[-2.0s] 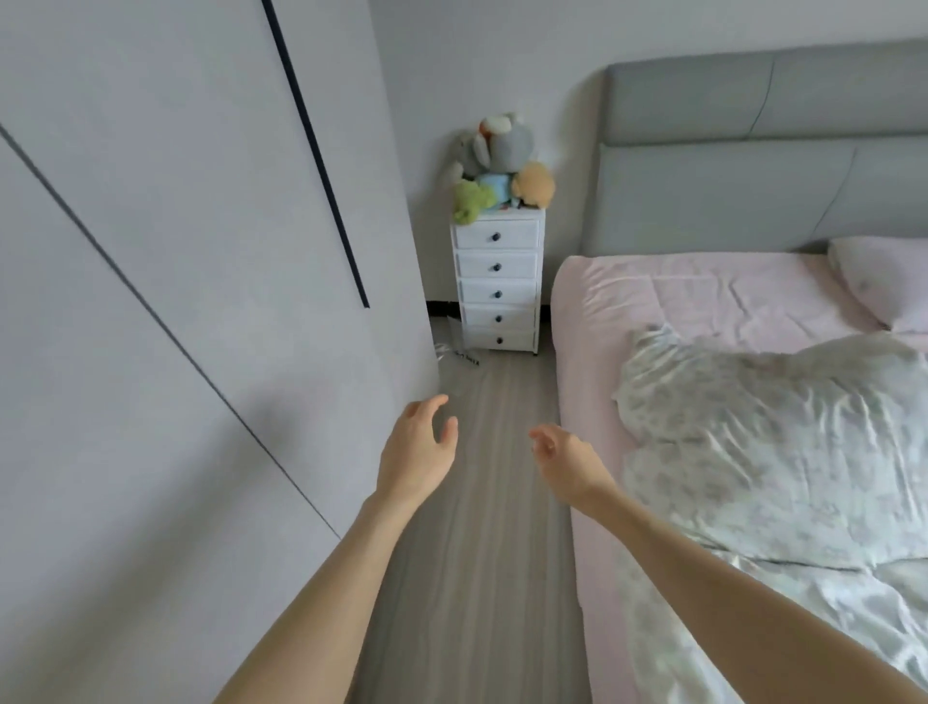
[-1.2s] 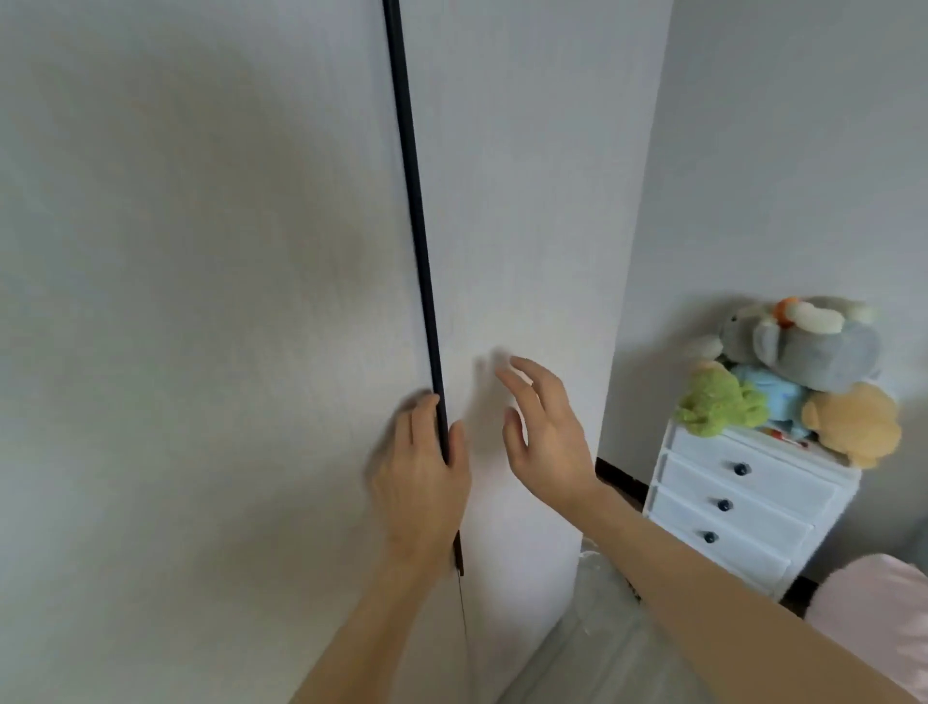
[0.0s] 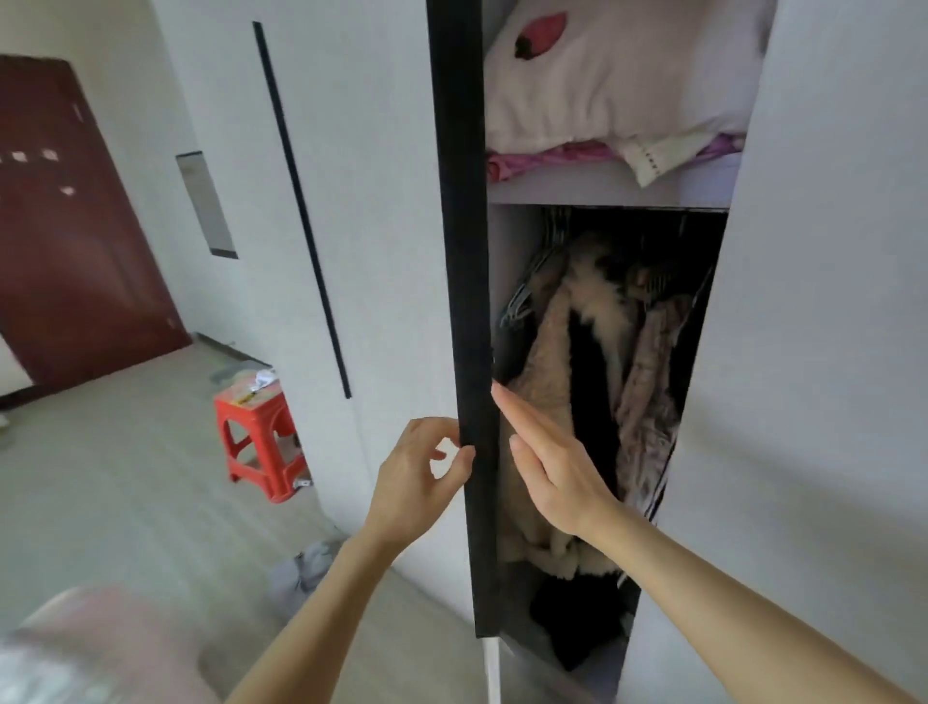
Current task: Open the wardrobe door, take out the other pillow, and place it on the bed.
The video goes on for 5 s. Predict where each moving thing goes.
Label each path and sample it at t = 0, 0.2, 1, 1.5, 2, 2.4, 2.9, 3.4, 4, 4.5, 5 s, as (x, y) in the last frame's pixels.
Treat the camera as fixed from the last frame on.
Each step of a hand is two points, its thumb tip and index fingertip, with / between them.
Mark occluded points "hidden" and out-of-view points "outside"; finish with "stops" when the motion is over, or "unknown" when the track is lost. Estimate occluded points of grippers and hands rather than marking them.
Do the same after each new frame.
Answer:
wardrobe door with long black handle: (464, 319) (399, 313) (344, 274) stops
plain light grey wardrobe door: (812, 363) (812, 363) (812, 363) (855, 267) outside outside outside outside stops
pink pillow with strawberry patch: (624, 73) (624, 73) (624, 73) (624, 73) (624, 73) (624, 73) (624, 73) (624, 73) (624, 73) (645, 19) outside
left hand: (472, 446)/(470, 443) (358, 446)/(331, 400) (312, 397)/(269, 342) (545, 364)/(544, 314) (600, 357)/(610, 322) (803, 513)/(862, 444) outside outside (646, 31)/outside outside/(518, 24) outside
right hand: (506, 432)/(488, 380) (402, 428)/(373, 381) (439, 379)/(416, 355) (692, 375)/(680, 344) (700, 373)/(706, 361) (809, 523)/(821, 527) outside outside (826, 97)/(839, 56) outside outside

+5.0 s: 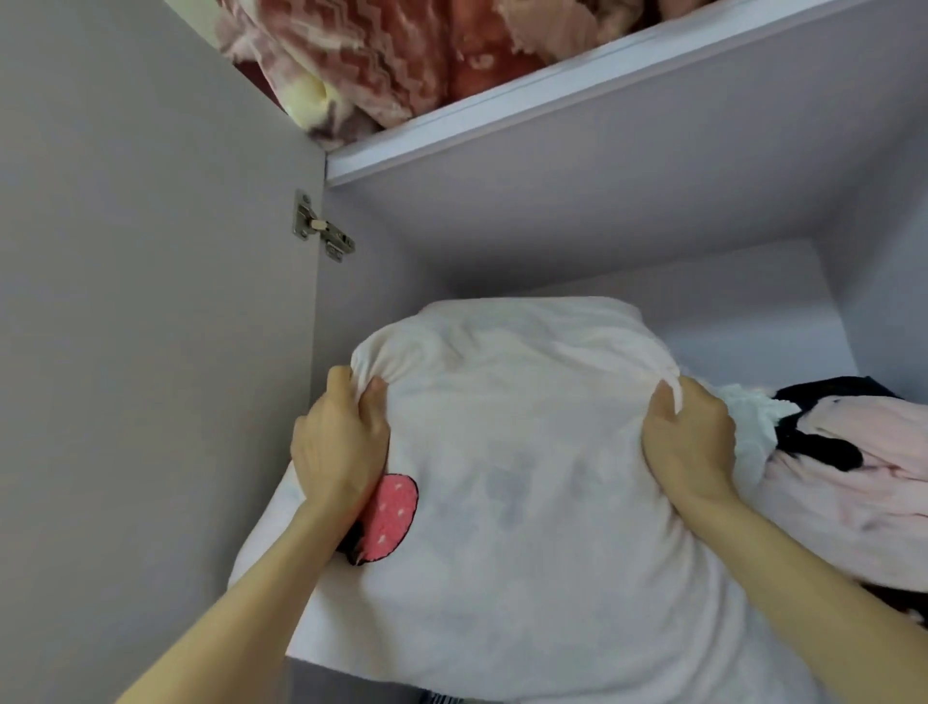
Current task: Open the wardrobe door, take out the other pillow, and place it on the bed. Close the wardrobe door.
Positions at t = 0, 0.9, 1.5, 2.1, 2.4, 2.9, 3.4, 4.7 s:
wardrobe door with long black handle: (145, 348) (145, 348) (145, 348) outside outside outside outside hidden

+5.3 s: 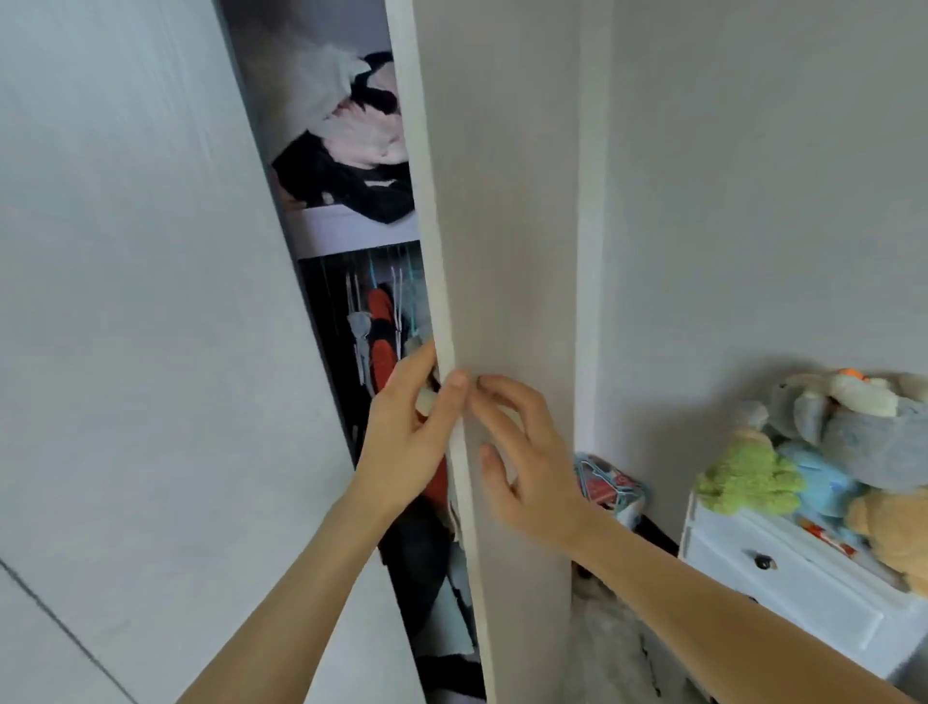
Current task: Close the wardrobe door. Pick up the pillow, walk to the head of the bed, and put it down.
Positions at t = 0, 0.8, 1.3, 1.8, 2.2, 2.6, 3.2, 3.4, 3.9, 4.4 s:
wardrobe door with long black handle: (167, 363) (97, 284) (118, 299) outside outside outside outside outside hidden hidden
plain light grey wardrobe door: (500, 319) (457, 257) (450, 274) (455, 280) (455, 280) (455, 280) hidden hidden hidden hidden
left hand: (463, 362)/(480, 324) (322, 321)/(307, 317) (324, 321)/(307, 324) (327, 340)/(281, 303) (260, 455)/(228, 418) outside unknown
right hand: (486, 431)/(466, 376) (398, 375)/(355, 339) (374, 367)/(350, 339) (370, 385)/(346, 330) (325, 451)/(301, 442) outside unknown

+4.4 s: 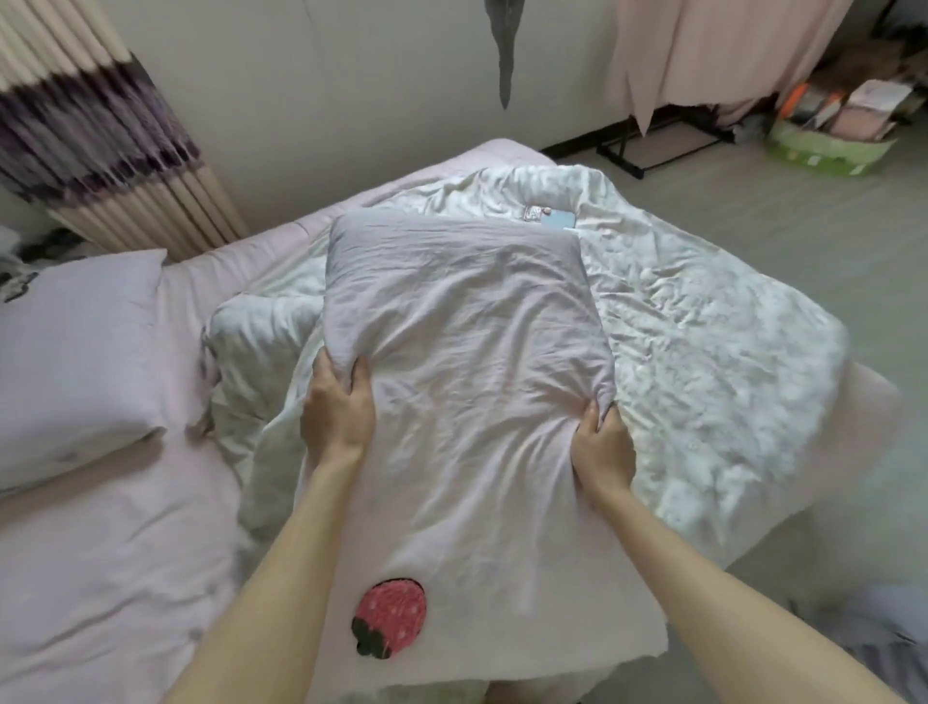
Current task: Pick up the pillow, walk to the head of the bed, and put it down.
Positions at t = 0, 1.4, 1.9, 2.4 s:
pink pillow with strawberry patch: (471, 443) outside outside outside
left hand: (358, 355)/(336, 351) outside outside outside
right hand: (593, 399)/(593, 403) (103, 678)/(133, 653) outside/(85, 694) outside

